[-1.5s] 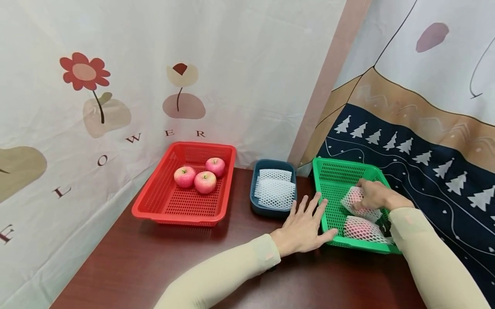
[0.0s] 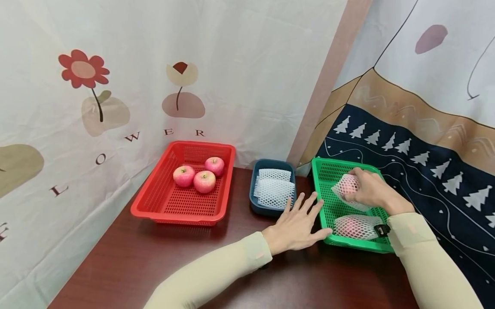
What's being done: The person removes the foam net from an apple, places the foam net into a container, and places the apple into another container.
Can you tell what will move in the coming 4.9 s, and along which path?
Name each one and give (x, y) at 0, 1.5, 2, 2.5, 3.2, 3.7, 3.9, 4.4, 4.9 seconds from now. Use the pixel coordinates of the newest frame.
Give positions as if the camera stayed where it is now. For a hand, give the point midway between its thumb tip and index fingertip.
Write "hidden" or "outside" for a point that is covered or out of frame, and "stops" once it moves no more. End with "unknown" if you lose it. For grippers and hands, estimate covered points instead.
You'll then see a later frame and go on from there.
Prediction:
red apple: (349, 186) (331, 185) (322, 188) (313, 194) (295, 206) (282, 219) (278, 221) (271, 228) (270, 229)
white foam net: (346, 189) (328, 187) (319, 190) (310, 195) (292, 207) (279, 220) (276, 222) (269, 229) (268, 229)
right hand: (341, 186) (320, 183) (310, 187) (302, 192) (284, 206) (271, 218) (268, 222) (261, 228) (258, 229)

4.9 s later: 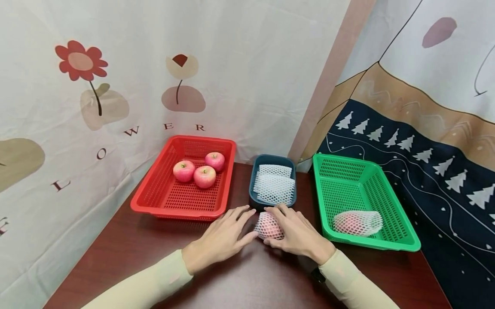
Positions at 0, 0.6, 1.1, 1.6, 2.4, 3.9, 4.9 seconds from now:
red apple: (270, 226) (271, 227) (271, 225) (268, 224) (265, 225) (257, 213) (256, 211)
white foam net: (268, 226) (269, 227) (270, 225) (272, 224) (271, 223) (272, 216) (276, 219)
left hand: (250, 222) (249, 221) (253, 221) (261, 225) (260, 226) (257, 214) (256, 211)
right hand: (258, 225) (262, 226) (262, 225) (262, 222) (260, 220) (268, 215) (273, 216)

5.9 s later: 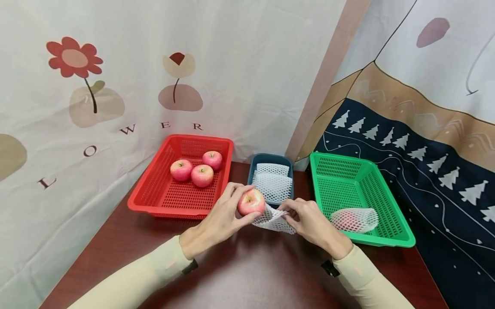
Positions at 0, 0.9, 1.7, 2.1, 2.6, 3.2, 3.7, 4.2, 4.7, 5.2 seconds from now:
red apple: (251, 203) (248, 205) (246, 207) (244, 206) (242, 203) (239, 195) (232, 188) (223, 182) (211, 178) (206, 177)
white foam net: (273, 220) (277, 184) (265, 187) (262, 188) (267, 185) (268, 187) stops
left hand: (249, 202) (247, 204) (246, 205) (245, 205) (243, 203) (238, 193) (232, 185) (222, 179) (209, 175) (203, 175)
right hand: (275, 216) (281, 179) (262, 177) (258, 192) (258, 200) (256, 198) (262, 194) (271, 193) (285, 189) (293, 189)

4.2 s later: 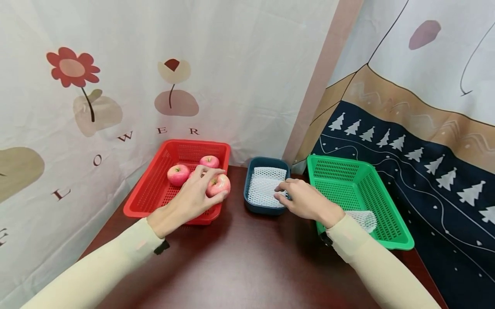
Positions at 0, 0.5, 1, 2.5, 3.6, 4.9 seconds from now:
red apple: (219, 186) (208, 182) (202, 181) (176, 187) (167, 194) (166, 194)
left hand: (218, 184) (206, 180) (200, 180) (176, 186) (168, 187) (177, 177)
right hand: (268, 196) (281, 192) (290, 192) (310, 191) (318, 193) (328, 197)

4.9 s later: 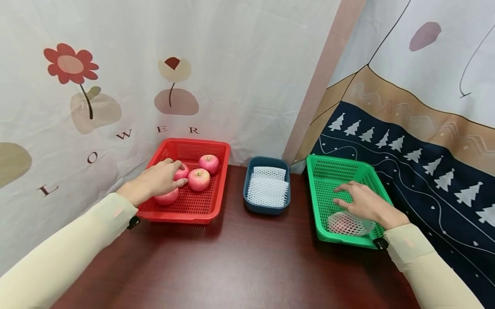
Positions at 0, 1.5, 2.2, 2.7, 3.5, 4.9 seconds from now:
apple wrapped in white foam net: (349, 224) (349, 224) (349, 224) (346, 223) (344, 224) (342, 214)
left hand: (177, 176) (245, 187) (280, 208) (304, 214) (319, 219) unknown
right hand: (327, 197) (328, 208) (326, 215) (327, 221) (329, 223) (330, 216)

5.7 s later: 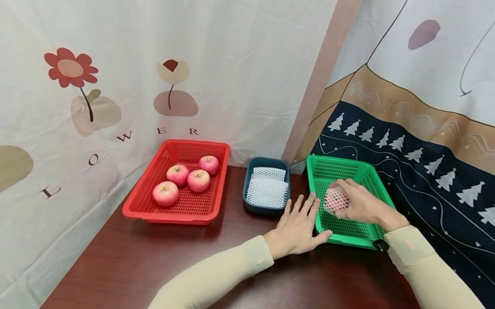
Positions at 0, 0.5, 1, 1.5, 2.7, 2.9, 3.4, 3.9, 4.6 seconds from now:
apple wrapped in white foam net: (337, 200) (335, 191) (330, 188) (322, 189) (298, 200) (293, 203) (281, 209) (271, 213) (269, 214)
right hand: (325, 201) (325, 192) (320, 188) (313, 187) (285, 199) (279, 200) (268, 207) (259, 212) (259, 210)

